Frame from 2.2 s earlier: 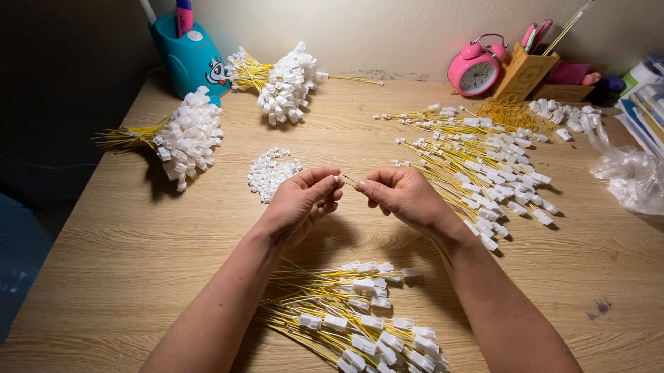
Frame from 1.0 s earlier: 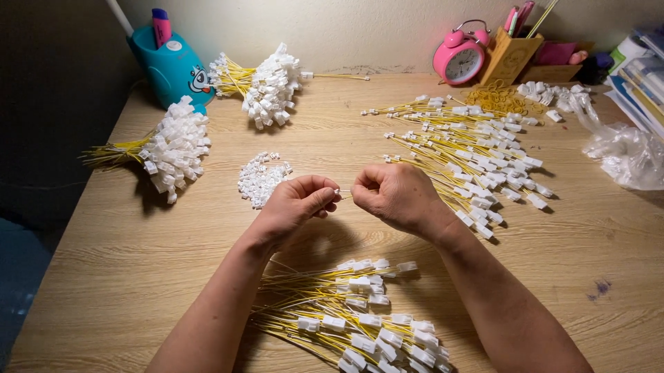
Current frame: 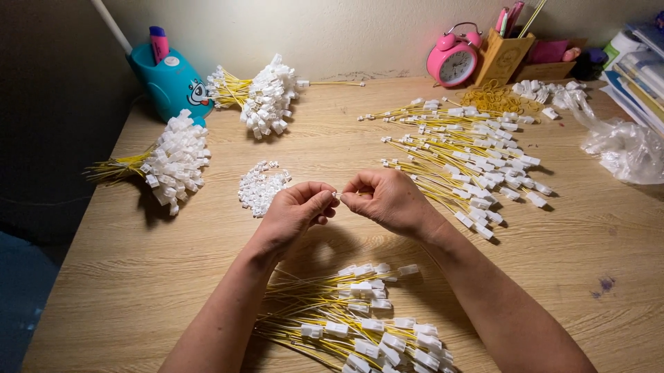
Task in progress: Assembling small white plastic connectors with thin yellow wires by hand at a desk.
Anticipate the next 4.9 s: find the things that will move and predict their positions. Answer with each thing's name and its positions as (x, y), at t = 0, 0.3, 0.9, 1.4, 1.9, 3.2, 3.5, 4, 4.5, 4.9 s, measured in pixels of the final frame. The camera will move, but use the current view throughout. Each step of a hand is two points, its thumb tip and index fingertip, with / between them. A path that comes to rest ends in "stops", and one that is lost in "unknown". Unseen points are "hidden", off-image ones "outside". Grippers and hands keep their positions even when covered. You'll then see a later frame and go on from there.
left hand: (330, 193)/(334, 192) (333, 193)/(337, 191) (332, 189)/(335, 189) (324, 183)/(329, 185) (320, 181)/(324, 184) (324, 187)/(331, 186) stops
right hand: (347, 200)/(346, 200) (344, 196)/(345, 198) (347, 197)/(343, 197) (337, 186)/(340, 186) (337, 188)/(338, 188) (342, 186)/(346, 187) (341, 186)/(346, 189) (339, 186)/(347, 191) (338, 183)/(342, 178) (337, 187)/(343, 185)

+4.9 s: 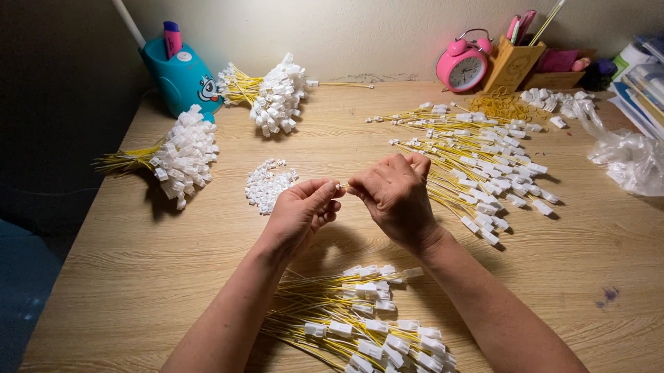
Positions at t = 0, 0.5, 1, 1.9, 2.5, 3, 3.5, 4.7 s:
yellow wire pair with white plug: (347, 188) (346, 188) (362, 189) (405, 169) hidden hidden hidden hidden
small white connector: (338, 186) (338, 187) (338, 187) (387, 167) hidden hidden hidden hidden
yellow wire pair with white plug: hidden hidden hidden hidden (337, 277) (377, 203) (375, 201) (348, 200)
left hand: (335, 184)/(338, 185) (335, 184)/(338, 184) (335, 184)/(336, 184) (304, 170)/(300, 155) (336, 194)/(341, 182) (330, 183)/(349, 199) (333, 201)/(332, 198) (286, 180)/(288, 169)
right hand: (346, 187)/(353, 185) (343, 189)/(353, 188) (353, 193)/(355, 190) (403, 172)/(402, 159) (366, 277)/(376, 273) (424, 210)/(423, 211) (417, 204)/(415, 203) (351, 193)/(352, 195)

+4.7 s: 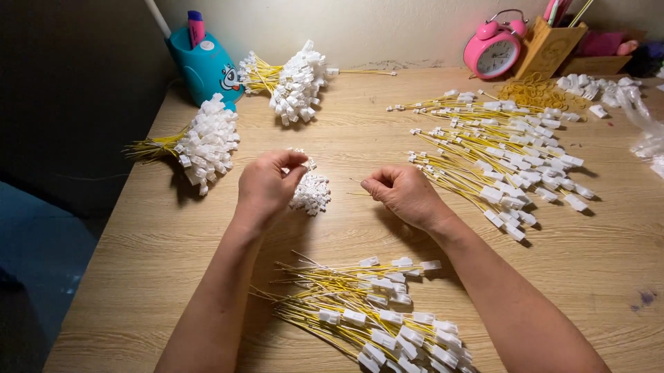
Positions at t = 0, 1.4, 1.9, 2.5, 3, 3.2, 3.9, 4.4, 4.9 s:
small white connector: (306, 166) (353, 178) (353, 177) (354, 180) (355, 184) (356, 185) (360, 186) (351, 180) (355, 182)
left hand: (303, 168)/(306, 157) (348, 180)/(351, 170) (348, 178)/(351, 171) (350, 182)/(350, 170) (353, 187)/(349, 170) (354, 189)/(351, 171) (357, 187)/(354, 174) (346, 181)/(346, 169) (348, 182)/(348, 170)

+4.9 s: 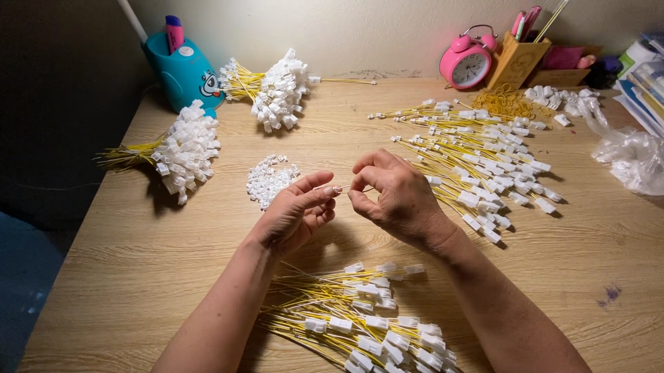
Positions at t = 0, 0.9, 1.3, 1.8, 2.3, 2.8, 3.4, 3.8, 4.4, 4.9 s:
yellow wire pair with white plug: (400, 271) (400, 271) (400, 271) (400, 271) (400, 271) (400, 271) (409, 213) (388, 196) (375, 197) (378, 196)
left hand: (332, 190)/(331, 178) (335, 192)/(333, 178) (337, 190)/(333, 178) (334, 188)/(328, 174) (333, 189)/(328, 174) (341, 199)/(344, 186) (326, 181)/(345, 192) (331, 180)/(341, 187) (331, 195)/(328, 185) (330, 195)/(334, 185)
right hand: (354, 193)/(362, 196) (354, 192)/(364, 196) (350, 194)/(360, 199) (347, 192)/(351, 192) (358, 187)/(360, 186) (402, 262)/(397, 251) (454, 225)/(452, 214) (426, 203)/(429, 198) (418, 203)/(418, 199) (419, 202)/(419, 199)

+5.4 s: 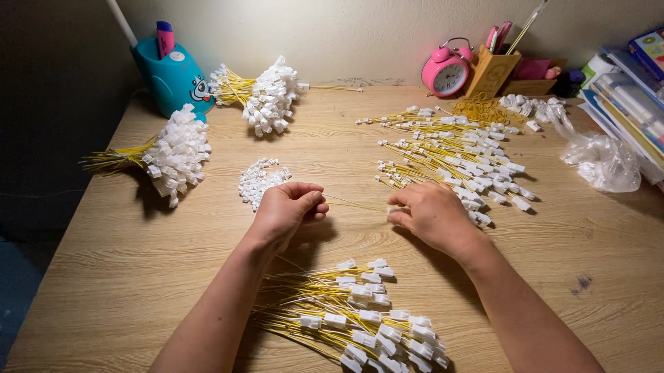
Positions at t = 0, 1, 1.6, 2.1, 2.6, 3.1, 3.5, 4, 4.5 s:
yellow wire pair with white plug: (358, 204) (335, 196) (334, 195) (342, 183) (345, 187) (349, 190) stops
small white connector: hidden hidden hidden (320, 172) (325, 177) (330, 181) (333, 184) stops
left hand: (320, 194)/(323, 191) (279, 162)/(281, 157) (290, 175)/(286, 172) (317, 171)/(320, 166) (320, 172)/(326, 174) (328, 176)/(332, 178) (331, 180)/(333, 183) stops
right hand: (388, 218)/(391, 208) (337, 190)/(336, 193) (336, 191)/(335, 193) (345, 180)/(344, 177) (347, 178)/(345, 181) (350, 180)/(350, 186) (354, 182)/(357, 190) stops

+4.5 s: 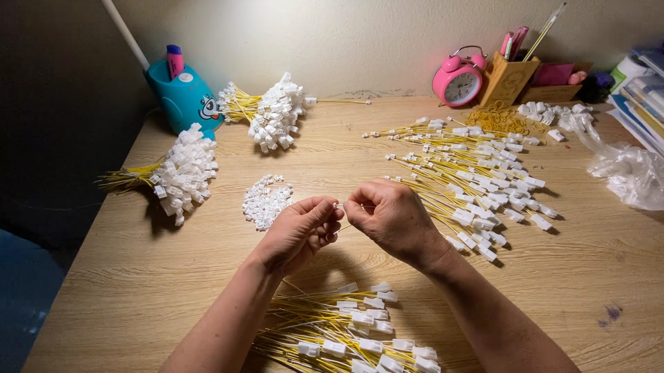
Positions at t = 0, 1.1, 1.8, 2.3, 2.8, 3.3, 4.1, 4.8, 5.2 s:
left hand: (333, 200)/(338, 204) (326, 194)/(326, 189) (326, 195)/(329, 190) (326, 196)/(329, 191) (329, 197)/(333, 193) (330, 200)/(333, 193) (330, 199)/(334, 195) (333, 200)/(333, 194) (328, 197)/(326, 189)

